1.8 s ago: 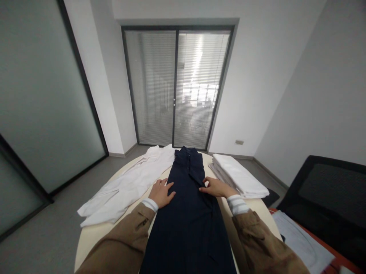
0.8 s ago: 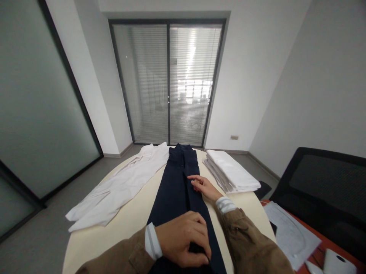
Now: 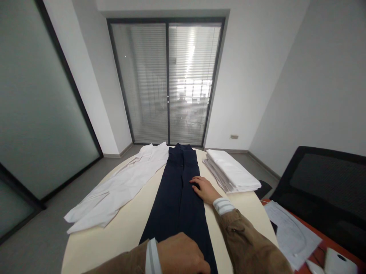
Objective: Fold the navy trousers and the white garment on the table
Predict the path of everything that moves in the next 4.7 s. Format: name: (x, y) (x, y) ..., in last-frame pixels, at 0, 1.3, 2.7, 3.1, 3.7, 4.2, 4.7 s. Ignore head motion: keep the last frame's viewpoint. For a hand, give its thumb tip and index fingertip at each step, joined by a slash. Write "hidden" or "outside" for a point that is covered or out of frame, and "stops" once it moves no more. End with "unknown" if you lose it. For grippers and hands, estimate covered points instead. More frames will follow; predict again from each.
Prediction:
navy trousers: (181, 199) (181, 200) (181, 211) (181, 211) (181, 211) (181, 211) (187, 206)
left hand: outside (190, 266)/(191, 252) (169, 203)/(174, 191) (172, 209)/(172, 202) (168, 197)/(173, 201) (159, 201)/(167, 200) (171, 235)/(187, 222)
right hand: (194, 186)/(190, 182) (184, 191)/(183, 180) (180, 195)/(181, 180) (177, 197)/(180, 183) (185, 190)/(182, 190) (197, 188)/(193, 187) (196, 190)/(191, 188)

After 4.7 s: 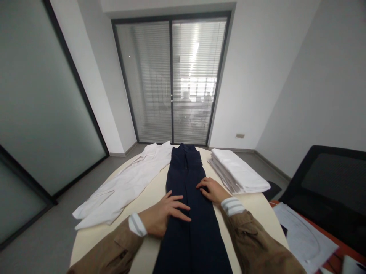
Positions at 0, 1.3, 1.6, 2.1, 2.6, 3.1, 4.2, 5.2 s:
navy trousers: (192, 207) (184, 186) (191, 197) (188, 203) (187, 193) (186, 192) (190, 202) (191, 205)
left hand: (176, 236)/(192, 223) (179, 192)/(180, 185) (186, 203)/(189, 194) (180, 188)/(182, 178) (184, 166)/(184, 160) (177, 162)/(179, 163) (171, 174)/(168, 166) (173, 178)/(172, 178)
right hand: (201, 190)/(196, 189) (205, 201)/(193, 201) unknown

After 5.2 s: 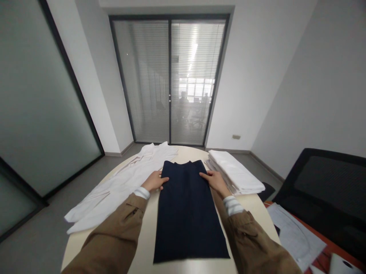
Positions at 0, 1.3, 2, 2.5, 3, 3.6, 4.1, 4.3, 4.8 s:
left hand: (170, 179)/(169, 179) (171, 179)/(169, 179) (172, 198)/(167, 177) (167, 199)/(166, 191) (171, 213)/(171, 189) (174, 207)/(168, 179) (170, 215)/(174, 199) (167, 211)/(177, 198) (170, 212)/(162, 223)
right hand: (200, 173)/(203, 179) (203, 178)/(206, 189) (201, 184)/(200, 180) (197, 198)/(193, 187) (207, 223)/(192, 190) (204, 211)/(195, 184) (209, 223)/(201, 206) (206, 213)/(204, 201) (208, 227)/(202, 222)

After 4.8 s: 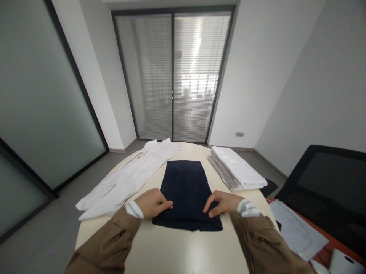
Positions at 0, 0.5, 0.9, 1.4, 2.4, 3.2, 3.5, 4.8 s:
left hand: (173, 202)/(166, 213) (183, 222)/(186, 211) (180, 224)/(190, 206) (182, 192)/(186, 181) (172, 178)/(172, 172) (172, 181)/(173, 173) (170, 178)/(170, 170) (167, 180)/(168, 177)
right hand: (209, 217)/(204, 213) (206, 215)/(201, 211) (197, 188)/(192, 181) (188, 214)/(183, 187) (190, 180)/(190, 175) (195, 178)/(200, 168) (197, 175)/(202, 166) (201, 181)/(204, 181)

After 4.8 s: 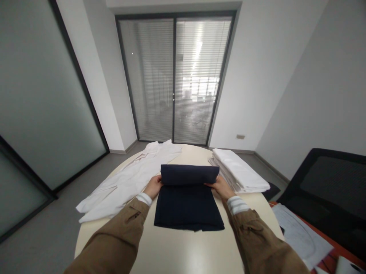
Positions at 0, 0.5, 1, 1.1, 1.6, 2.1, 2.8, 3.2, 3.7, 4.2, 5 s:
navy trousers: (189, 196) (188, 197) (188, 199) (188, 199) (189, 200) (184, 199) (185, 192) (185, 193) (186, 192) (189, 183) (186, 182)
left hand: (169, 183)/(170, 180) (167, 182)/(160, 181) (171, 178)/(175, 173) (181, 190)/(184, 175) (185, 209)/(188, 185) (188, 206)/(184, 183) (188, 203)/(186, 180) (181, 187)/(178, 176) (170, 180)/(169, 173) (176, 177)/(170, 173) (168, 173)/(165, 169)
right hand: (204, 184)/(206, 184) (206, 182)/(208, 183) (202, 181)/(200, 176) (201, 182)/(199, 178) (193, 184)/(190, 177) (185, 193)/(184, 179) (183, 188)/(185, 174) (193, 179)/(198, 172) (201, 176)/(201, 170) (209, 169)/(209, 166) (199, 183)/(197, 175)

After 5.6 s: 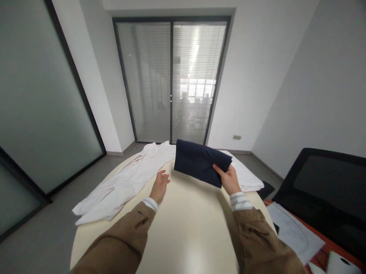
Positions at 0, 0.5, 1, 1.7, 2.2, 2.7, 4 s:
navy trousers: (200, 162) (231, 159) (234, 162) stops
white garment: (128, 181) (128, 181) (128, 181) (128, 181) (129, 180) (137, 177) (162, 176)
left hand: (166, 175)/(166, 172) (168, 177)/(165, 173) (168, 179)/(167, 173) (168, 181)/(168, 174) (155, 180)/(151, 176) (155, 184)/(152, 177) (189, 209)/(192, 199)
right hand: (213, 165)/(215, 159) (238, 160)/(243, 158) (246, 164)/(272, 167) unknown

